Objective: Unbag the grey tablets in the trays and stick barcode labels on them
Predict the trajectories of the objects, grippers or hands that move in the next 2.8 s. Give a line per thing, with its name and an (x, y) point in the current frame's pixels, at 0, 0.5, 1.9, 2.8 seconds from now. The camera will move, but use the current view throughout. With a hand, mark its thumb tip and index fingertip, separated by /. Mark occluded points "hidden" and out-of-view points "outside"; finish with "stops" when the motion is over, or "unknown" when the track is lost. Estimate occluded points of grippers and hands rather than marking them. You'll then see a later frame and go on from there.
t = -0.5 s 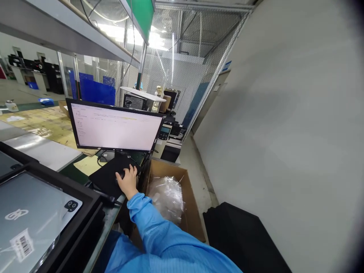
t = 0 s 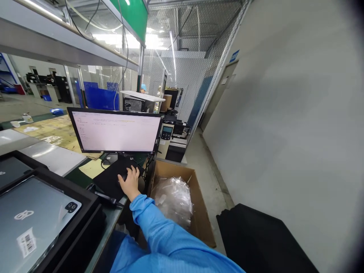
black computer mouse: (129, 175) hidden hidden (88, 204)
right hand: (119, 176)/(125, 170) outside outside unknown

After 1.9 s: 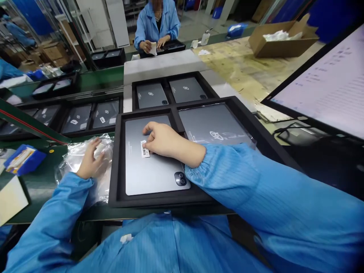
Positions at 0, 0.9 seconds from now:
grey tablet: (155, 157) (145, 162)
left hand: (101, 145)/(98, 136) (152, 131)/(156, 132)

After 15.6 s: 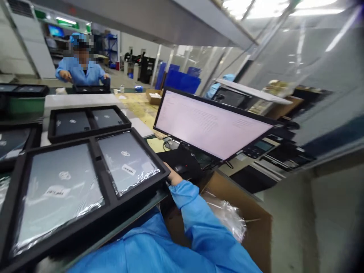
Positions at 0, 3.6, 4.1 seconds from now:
white barcode label: (56, 192) hidden (80, 187)

